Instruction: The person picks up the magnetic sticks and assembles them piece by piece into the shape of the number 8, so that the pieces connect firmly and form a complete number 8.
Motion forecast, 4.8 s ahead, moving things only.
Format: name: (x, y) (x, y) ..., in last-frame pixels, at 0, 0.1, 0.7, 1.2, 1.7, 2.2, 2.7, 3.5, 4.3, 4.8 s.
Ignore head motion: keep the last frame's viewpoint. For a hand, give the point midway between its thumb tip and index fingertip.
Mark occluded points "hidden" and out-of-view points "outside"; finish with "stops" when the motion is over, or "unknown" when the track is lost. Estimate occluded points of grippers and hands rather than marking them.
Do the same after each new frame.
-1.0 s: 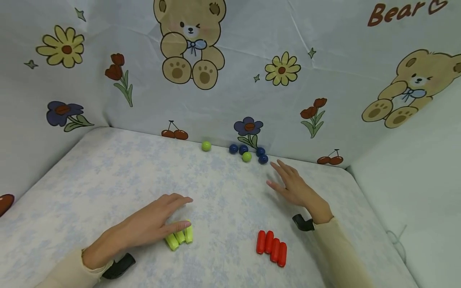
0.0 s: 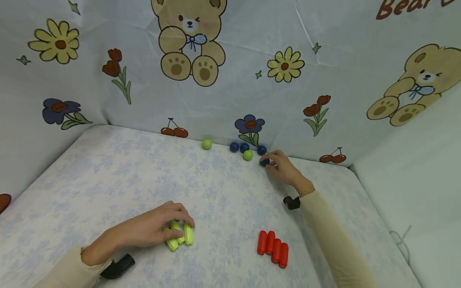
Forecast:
blue magnetic ball: (264, 162) (265, 164) (263, 187) (262, 197) (259, 201) stops
lime green magnetic stick: (189, 234) (189, 234) (188, 234) (190, 233) (204, 224) (223, 204) (238, 198) (243, 197) stops
left hand: (191, 233) (192, 233) (193, 231) (196, 232) (205, 224) (224, 205) (239, 198) (243, 198) (238, 191) (208, 149)
right hand: (267, 163) (268, 165) (264, 189) (261, 200) (258, 204) (256, 204) (258, 205) (255, 201) stops

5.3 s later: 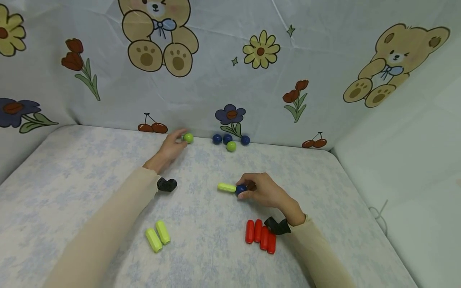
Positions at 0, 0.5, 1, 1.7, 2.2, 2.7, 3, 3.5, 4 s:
green magnetic ball: (189, 138) (189, 145) (195, 161) (207, 183) (210, 186) stops
left hand: (189, 135) (195, 144) (201, 163) (212, 186) (216, 190) (218, 190) (217, 190) (204, 193) (178, 219)

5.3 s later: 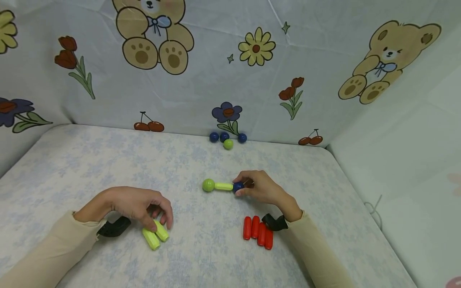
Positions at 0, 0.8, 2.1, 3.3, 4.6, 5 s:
lime green magnetic stick: (161, 230) (165, 230) (197, 201) (204, 198) stops
left hand: (165, 232) (168, 233) (206, 200) (213, 196) (211, 203) (210, 205)

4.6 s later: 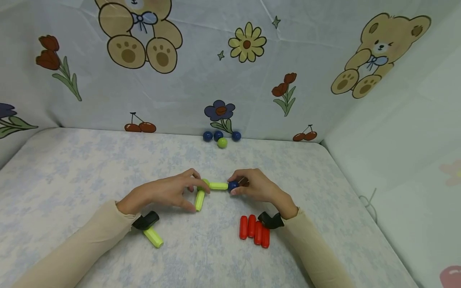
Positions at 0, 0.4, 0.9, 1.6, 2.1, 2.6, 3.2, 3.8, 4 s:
blue magnetic ball: (233, 187) (233, 186) (232, 184) (231, 185) (230, 181) (231, 180) (226, 176) stops
lime green magnetic stick: (219, 186) (219, 186) (217, 184) (216, 184) (215, 182) (216, 181) (212, 180) stops
green magnetic ball: (223, 143) (223, 143) (223, 143) (223, 143) (223, 143) (221, 144) (221, 147) (223, 156) (226, 160)
left hand: (206, 204) (204, 206) (204, 202) (204, 201) (204, 202) (206, 197) (202, 190) stops
right hand: (232, 189) (232, 188) (229, 186) (232, 176) (229, 150) (223, 145) (224, 147) (225, 157) (228, 161)

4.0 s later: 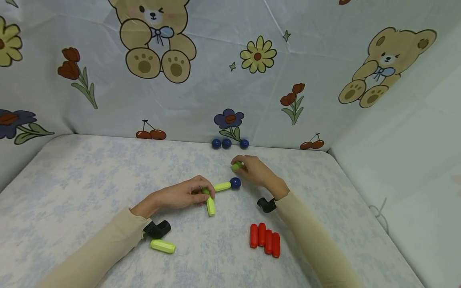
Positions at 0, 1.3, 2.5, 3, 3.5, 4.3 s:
green magnetic ball: (236, 166) (248, 187) (227, 204) (224, 211) (218, 217) (211, 220)
left hand: (213, 198) (213, 190) stops
right hand: (237, 168) (248, 189) (225, 209) (223, 214) (218, 220) (214, 222)

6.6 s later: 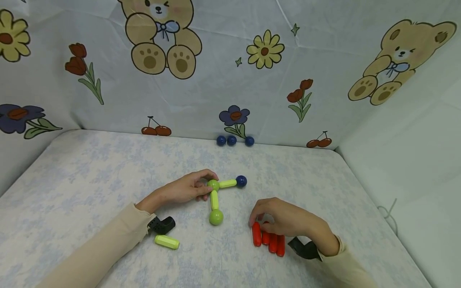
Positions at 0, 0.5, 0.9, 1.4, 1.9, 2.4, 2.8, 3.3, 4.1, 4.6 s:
red magnetic stick: (256, 234) (251, 233) (244, 229) (238, 220) (234, 221) (232, 224) (232, 220) stops
right hand: (259, 229) (255, 233) (250, 231) (243, 222) (240, 224) (239, 223) (240, 219) (240, 220) (240, 222) (249, 212)

